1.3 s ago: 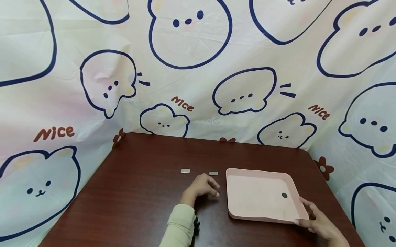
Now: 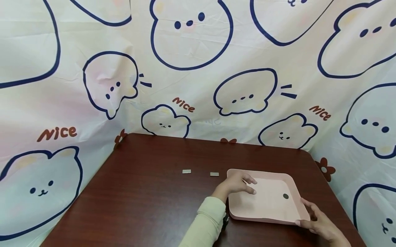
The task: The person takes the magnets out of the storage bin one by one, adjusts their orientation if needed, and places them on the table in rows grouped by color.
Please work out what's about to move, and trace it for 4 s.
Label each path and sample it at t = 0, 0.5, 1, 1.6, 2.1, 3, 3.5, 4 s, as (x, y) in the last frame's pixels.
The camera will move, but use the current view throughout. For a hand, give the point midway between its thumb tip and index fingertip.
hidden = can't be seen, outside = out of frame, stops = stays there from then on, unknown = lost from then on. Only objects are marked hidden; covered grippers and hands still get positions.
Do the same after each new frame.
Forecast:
round gray magnet: (286, 196) (286, 196) (286, 196) (286, 196) (288, 201) (287, 194) (282, 197) (277, 194)
left hand: (252, 189) (261, 186) (276, 195) (283, 198) (283, 203) (282, 195) (277, 199) (272, 195)

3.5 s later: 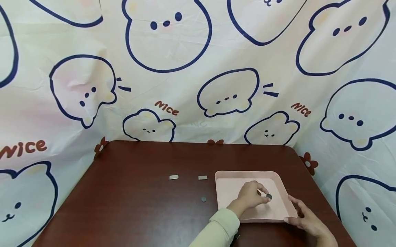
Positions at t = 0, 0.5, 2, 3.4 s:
round gray magnet: (269, 196) (264, 193) (219, 196) (173, 196)
left hand: (265, 198) (260, 196) (214, 197) (169, 195)

